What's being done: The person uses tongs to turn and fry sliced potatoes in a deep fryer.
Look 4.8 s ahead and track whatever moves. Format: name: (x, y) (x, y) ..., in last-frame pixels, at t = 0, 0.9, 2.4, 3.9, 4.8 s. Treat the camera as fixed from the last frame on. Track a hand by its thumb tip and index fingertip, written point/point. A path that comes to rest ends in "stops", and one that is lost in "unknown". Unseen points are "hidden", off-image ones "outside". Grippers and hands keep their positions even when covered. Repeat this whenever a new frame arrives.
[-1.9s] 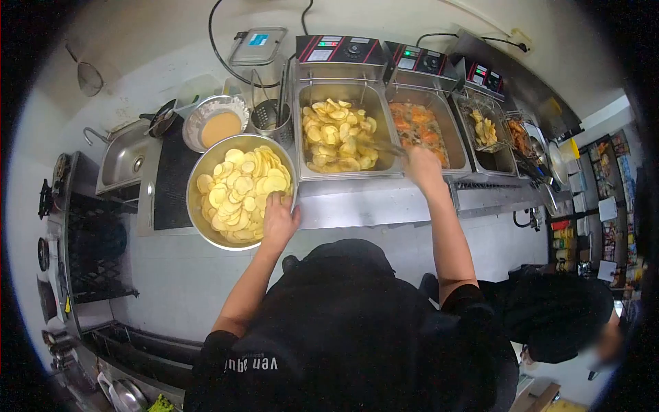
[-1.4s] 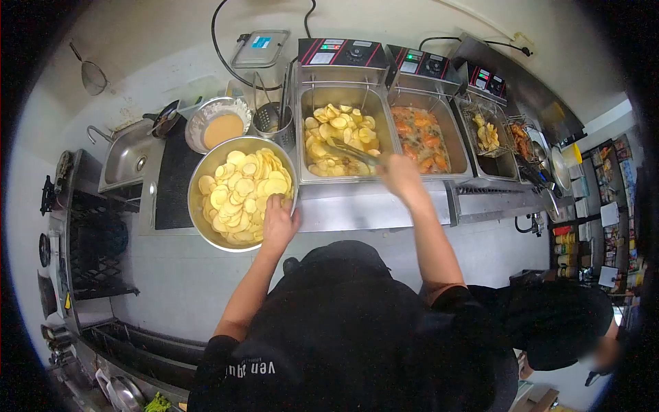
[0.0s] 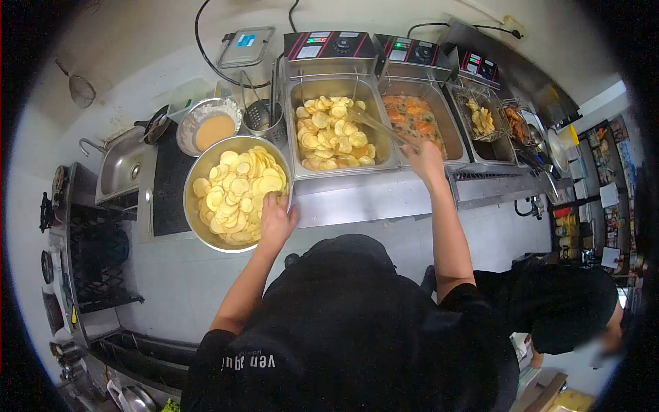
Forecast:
metal tongs: (381, 128) (434, 137) (493, 118) (385, 131) (373, 108)
right hand: (406, 148)/(407, 137) (455, 151)/(451, 138) (511, 141)/(511, 133) (414, 145)/(412, 139) (385, 123)/(393, 123)

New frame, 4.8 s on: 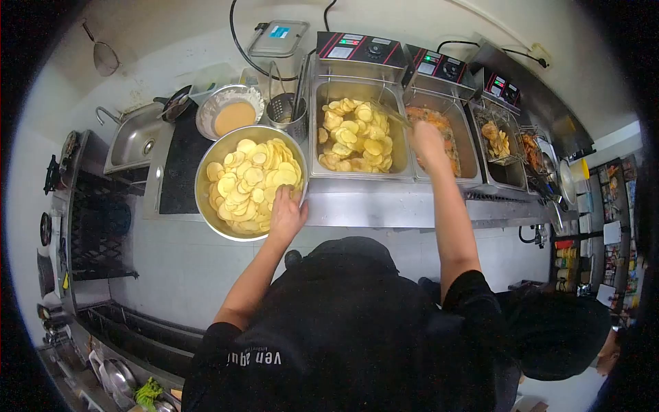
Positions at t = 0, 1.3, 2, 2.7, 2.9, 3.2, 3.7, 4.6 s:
metal tongs: (396, 116) (398, 143) (374, 133) (344, 120) (347, 114) (345, 114) (362, 119) (431, 125)
bunch of fried potato slices: hidden hidden hidden hidden hidden hidden (333, 110) (399, 100)
right hand: (407, 133)/(414, 135) (424, 157)/(426, 149) (403, 147)/(399, 137) (365, 145)/(365, 128) (365, 138)/(366, 126) (364, 133)/(364, 127) (391, 136)/(393, 135) (456, 153)/(454, 150)

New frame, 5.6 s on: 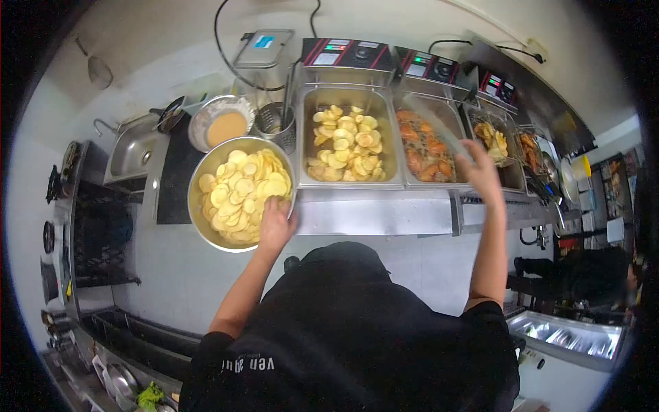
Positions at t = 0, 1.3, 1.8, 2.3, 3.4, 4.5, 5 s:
metal tongs: (441, 130) (335, 126) (377, 121) (525, 153) (395, 141) (380, 163) (358, 166)
bunch of fried potato slices: hidden (313, 116) (346, 98) (517, 125) hidden hidden hidden
right hand: (461, 155)/(462, 142) (362, 143)/(364, 141) (402, 152)/(401, 146) (528, 174)/(533, 171) (422, 155)/(423, 147) (426, 170)/(413, 158) (399, 184)/(389, 167)

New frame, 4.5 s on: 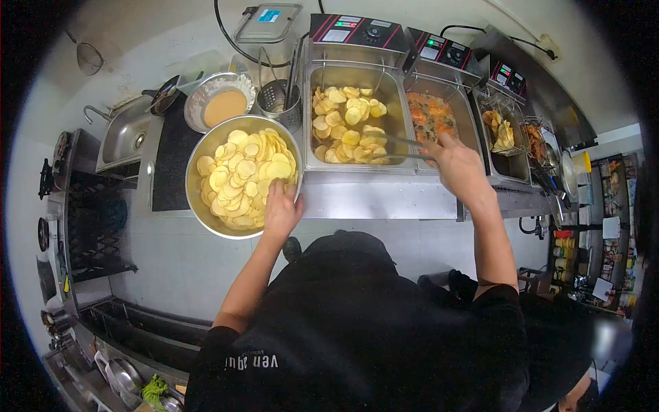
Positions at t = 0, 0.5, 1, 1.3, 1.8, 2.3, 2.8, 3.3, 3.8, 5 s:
metal tongs: (396, 147) (372, 150) (361, 136) (348, 113) (343, 101) (365, 107) (487, 116) (540, 143) (361, 153) (355, 107)
bunch of fried potato slices: hidden hidden hidden hidden hidden (332, 96) (466, 82) hidden hidden hidden
right hand: (444, 158)/(431, 145) (415, 170)/(404, 152) (398, 165)/(391, 144) (380, 148)/(375, 127) (374, 117)/(373, 111) (403, 130)/(399, 123) (506, 150)/(511, 144) (546, 159)/(554, 162) (400, 175)/(393, 156) (380, 125)/(382, 120)

